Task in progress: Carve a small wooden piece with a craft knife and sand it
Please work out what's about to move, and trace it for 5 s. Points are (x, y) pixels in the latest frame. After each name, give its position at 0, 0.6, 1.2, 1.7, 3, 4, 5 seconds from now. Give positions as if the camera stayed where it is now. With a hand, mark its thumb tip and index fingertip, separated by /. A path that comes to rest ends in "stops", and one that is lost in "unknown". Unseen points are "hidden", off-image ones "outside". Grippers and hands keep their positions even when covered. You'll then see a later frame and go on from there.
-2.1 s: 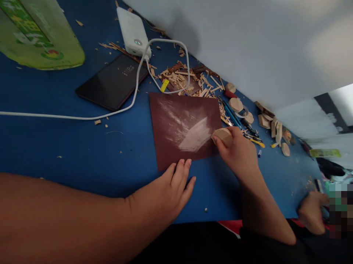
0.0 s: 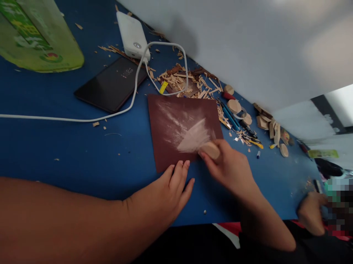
leaf-shaped wooden piece: (210, 150) (213, 138) (213, 128) (213, 131) (213, 134) (216, 136) (218, 134)
right hand: (207, 149)/(212, 142) (205, 145)/(211, 136) (203, 137)/(209, 128) (202, 139)/(208, 130) (207, 142)/(209, 134) (211, 138)/(214, 129) (229, 149)/(221, 127)

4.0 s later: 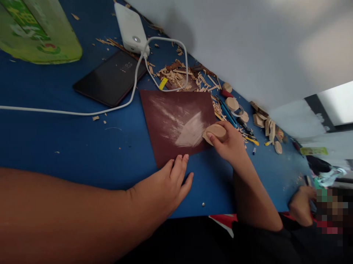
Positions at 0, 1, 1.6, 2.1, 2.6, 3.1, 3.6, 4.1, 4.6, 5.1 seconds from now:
leaf-shaped wooden piece: (215, 133) (217, 131) (218, 127) (219, 123) (219, 123) (218, 124) (216, 129) stops
left hand: (178, 195)/(193, 175) (181, 196)/(192, 175) (181, 199)/(192, 174) (173, 214)/(193, 175) (180, 197)/(192, 174) (179, 197)/(192, 174) (175, 201)/(192, 175) (175, 202)/(192, 175) (174, 202)/(193, 175) (173, 204)/(192, 175)
right hand: (209, 135)/(213, 127) (227, 146)/(219, 125) (221, 132)/(220, 132) (225, 121)/(221, 127) (224, 121)/(221, 128) (221, 126)/(221, 124) (216, 134)/(220, 117) (213, 135)/(221, 114) (213, 136)/(218, 116) (214, 135)/(225, 113)

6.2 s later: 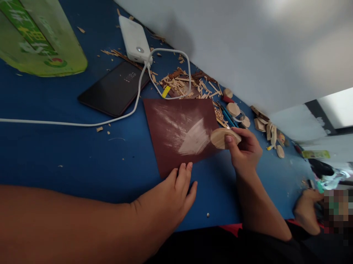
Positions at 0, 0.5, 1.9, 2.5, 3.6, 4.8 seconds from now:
left hand: (183, 212)/(198, 184) (179, 217)/(197, 184) (180, 217)/(197, 184) (180, 217)/(197, 184) (176, 226)/(197, 184) (186, 215)/(195, 189)
right hand: (227, 139)/(232, 131) (217, 144)/(220, 140) (211, 144)/(215, 137) (209, 144)/(215, 132) (210, 147)/(220, 152) (211, 146)/(216, 144)

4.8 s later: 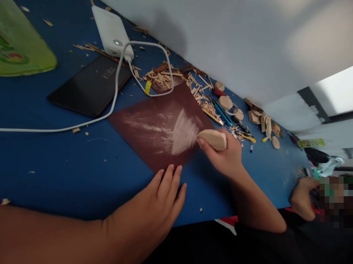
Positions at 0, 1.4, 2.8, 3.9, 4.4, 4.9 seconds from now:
leaf-shaped wooden piece: (213, 139) (211, 136) (197, 146) (196, 151) (206, 131) (207, 136)
right hand: (200, 141)/(206, 139) (199, 142)/(207, 144) (188, 148)/(197, 149) (190, 146)/(198, 146) (195, 142)/(201, 142) (194, 143)/(200, 142)

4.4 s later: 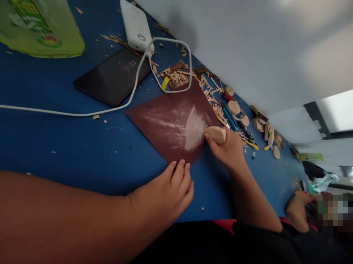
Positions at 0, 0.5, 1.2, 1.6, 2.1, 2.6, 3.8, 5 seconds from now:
leaf-shaped wooden piece: (216, 134) (215, 139) (218, 137) (204, 157) (213, 142) (217, 136) (201, 154) (201, 150)
right hand: (203, 143)/(209, 144) (203, 144)/(208, 143) (207, 143)/(213, 144) (200, 149)/(207, 151) (205, 145)/(211, 147) (204, 145)/(212, 148) (189, 156)/(195, 157) (192, 154)/(200, 155)

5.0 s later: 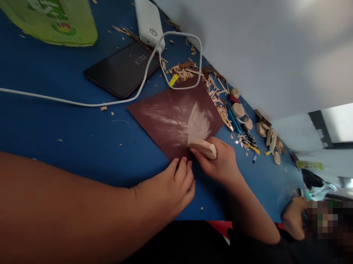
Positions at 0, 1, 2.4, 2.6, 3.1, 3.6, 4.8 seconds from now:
leaf-shaped wooden piece: (204, 148) (207, 151) (217, 140) (210, 149) (207, 152) (208, 154) (214, 145)
right hand: (194, 151)/(202, 153) (202, 146)/(210, 149) (203, 146)/(212, 150) (200, 150)/(207, 153) (200, 150)/(208, 154) (203, 148)/(211, 151) (207, 141)/(213, 143)

